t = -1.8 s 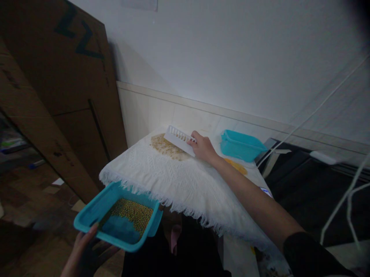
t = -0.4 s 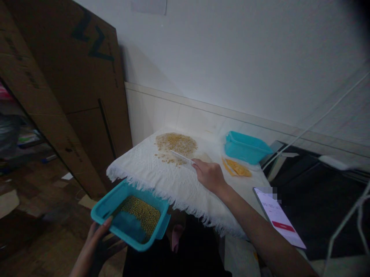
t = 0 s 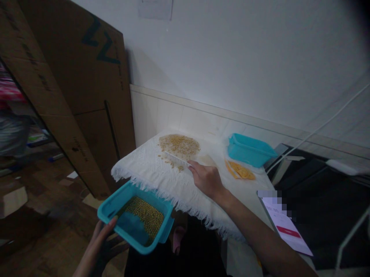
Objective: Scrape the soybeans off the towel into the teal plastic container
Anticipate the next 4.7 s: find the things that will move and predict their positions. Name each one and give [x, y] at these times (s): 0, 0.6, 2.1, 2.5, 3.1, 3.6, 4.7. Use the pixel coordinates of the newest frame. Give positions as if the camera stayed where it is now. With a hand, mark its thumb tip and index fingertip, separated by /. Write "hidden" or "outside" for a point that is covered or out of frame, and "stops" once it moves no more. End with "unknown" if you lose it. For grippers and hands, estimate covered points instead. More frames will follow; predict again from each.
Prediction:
teal plastic container with soybeans: [138, 217] [143, 221] [146, 224] [147, 223] [151, 223] stops
white slotted plastic scraper: [179, 161] [194, 168] [198, 180] [199, 179] [190, 189] [180, 203] [192, 173]
right hand: [190, 168]/[185, 164] [206, 175]/[200, 171] [214, 185]/[208, 182] [215, 185]/[208, 181] [205, 193]/[198, 189] [205, 209]/[191, 205] [205, 177]/[199, 174]

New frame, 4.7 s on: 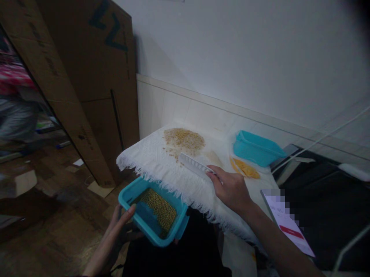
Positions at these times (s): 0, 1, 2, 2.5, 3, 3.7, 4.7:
white slotted plastic scraper: [197, 166] [189, 166] [191, 173] [201, 168] [200, 168] [192, 173] [176, 189]
right hand: [210, 171]/[204, 168] [202, 171]/[196, 168] [208, 182]/[200, 179] [214, 171]/[209, 169] [213, 171]/[207, 169] [208, 175]/[201, 174] [199, 194]/[190, 189]

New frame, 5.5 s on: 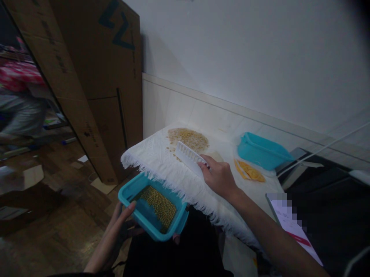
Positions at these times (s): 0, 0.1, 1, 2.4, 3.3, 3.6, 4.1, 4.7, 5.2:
teal plastic container with soybeans: [153, 207] [153, 207] [153, 207] [145, 200] [147, 198] [147, 200] [147, 201] [143, 196] [142, 194]
white slotted plastic scraper: [191, 157] [190, 158] [191, 163] [186, 167] [175, 166] [192, 154] [189, 155] [179, 157] [171, 159]
left hand: [138, 197]/[132, 194] [138, 197]/[132, 194] [138, 197]/[132, 194] [131, 196]/[125, 193] [131, 192]/[127, 190] [131, 193]/[127, 191] [132, 195]/[127, 192] [127, 188]/[123, 186] [126, 183]/[125, 182]
right hand: [201, 163]/[196, 157] [201, 163]/[196, 157] [203, 169]/[197, 164] [199, 173]/[193, 168] [189, 172]/[182, 167] [201, 157]/[197, 152] [198, 158]/[194, 154] [189, 161]/[184, 157] [182, 164]/[176, 160]

